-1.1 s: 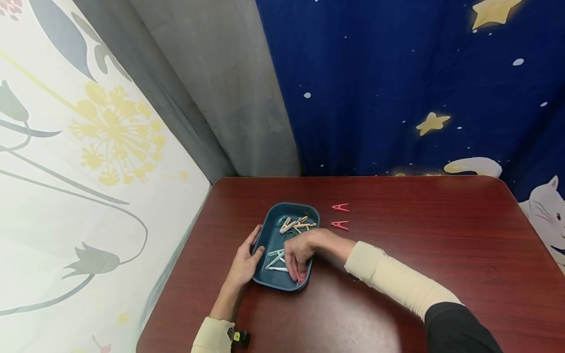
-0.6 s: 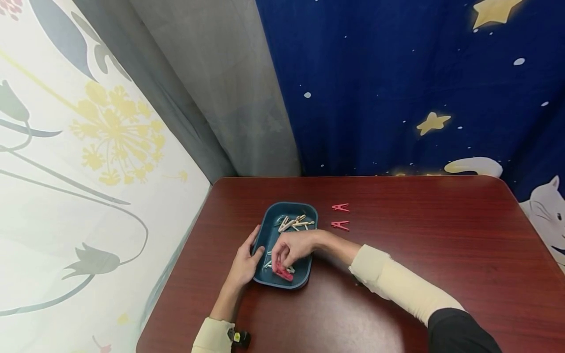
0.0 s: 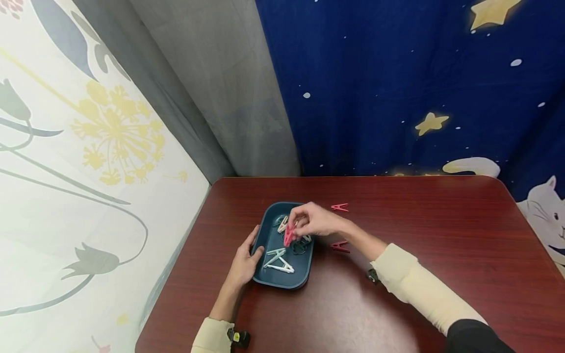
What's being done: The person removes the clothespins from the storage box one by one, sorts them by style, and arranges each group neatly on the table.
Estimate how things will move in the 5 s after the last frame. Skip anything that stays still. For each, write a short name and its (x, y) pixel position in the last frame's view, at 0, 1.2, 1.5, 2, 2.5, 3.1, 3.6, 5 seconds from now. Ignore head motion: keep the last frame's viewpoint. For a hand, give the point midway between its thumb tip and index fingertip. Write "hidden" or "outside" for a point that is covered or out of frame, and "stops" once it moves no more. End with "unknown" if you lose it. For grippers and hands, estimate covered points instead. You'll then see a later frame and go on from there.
red clothespin: (289, 235) (336, 239) (338, 255) (338, 263) stops
right hand: (287, 233) (339, 242) (340, 257) (340, 270) (341, 275) (341, 277) (344, 256) (284, 207)

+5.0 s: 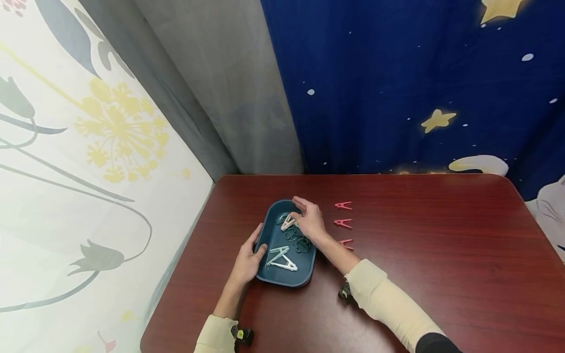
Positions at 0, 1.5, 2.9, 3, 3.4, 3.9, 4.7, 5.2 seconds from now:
cream clothespin: (287, 223) (281, 226) (282, 214) (283, 209) (292, 199) (299, 197) (336, 190) (363, 192)
right hand: (287, 205) (282, 222) (283, 208) (285, 206) (294, 201) (304, 199) (345, 186) (372, 186)

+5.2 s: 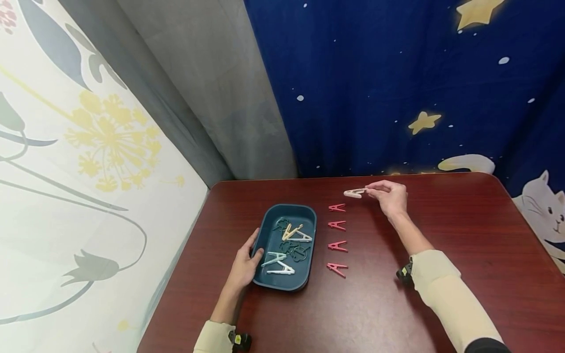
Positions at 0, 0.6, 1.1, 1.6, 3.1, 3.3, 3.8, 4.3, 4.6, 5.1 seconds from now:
right hand: (363, 188) (365, 193) (364, 192) (365, 192) (344, 162) (322, 166) (283, 195) (266, 223) (263, 236) (262, 250)

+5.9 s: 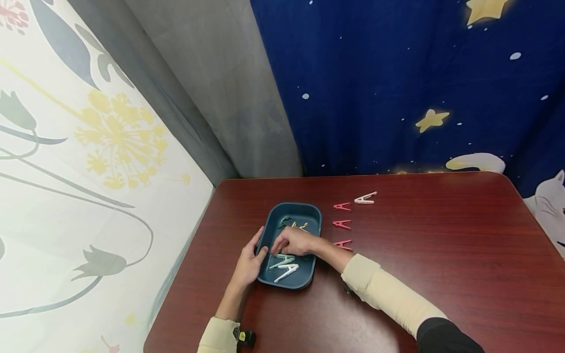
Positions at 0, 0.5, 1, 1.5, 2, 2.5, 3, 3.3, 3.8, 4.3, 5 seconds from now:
mint green clothespin: (283, 260) (285, 261) (285, 264) (281, 265) (275, 256) (275, 233) (277, 215) (288, 202) (338, 188) (363, 198) (366, 213)
right hand: (273, 253) (274, 256) (277, 255) (280, 260) (273, 255) (271, 236) (276, 217) (287, 206) (335, 193) (365, 201) (369, 215)

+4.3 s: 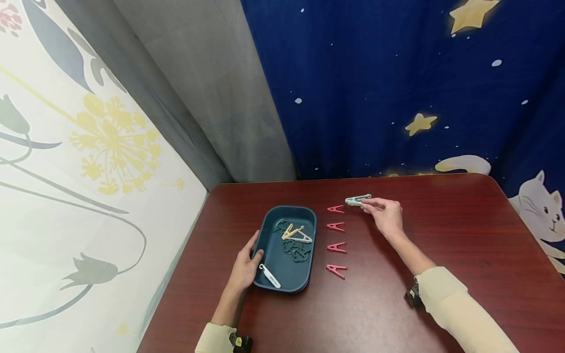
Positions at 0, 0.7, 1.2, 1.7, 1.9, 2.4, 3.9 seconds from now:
mint green clothespin: (356, 200) (359, 215) stops
right hand: (358, 203) (362, 217) (362, 218) (363, 218) (363, 218) (363, 218) (343, 181)

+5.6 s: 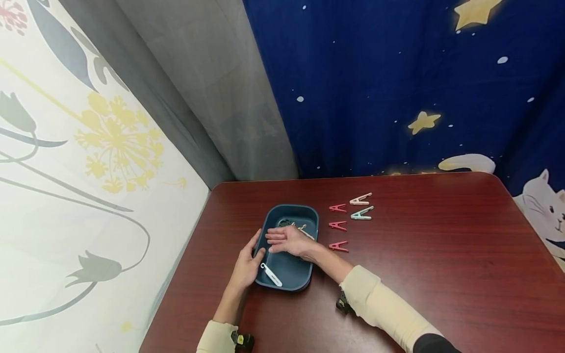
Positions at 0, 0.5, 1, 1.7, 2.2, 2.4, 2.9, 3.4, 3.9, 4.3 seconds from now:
white clothespin: (272, 276) (272, 276) (272, 278) (277, 282) (280, 281) (284, 277) (287, 274) (288, 265) (287, 258) (289, 253)
right hand: (262, 241) (262, 266) (262, 274) (263, 282) (266, 281) (271, 276) (281, 271) (284, 262) (283, 252) (287, 245)

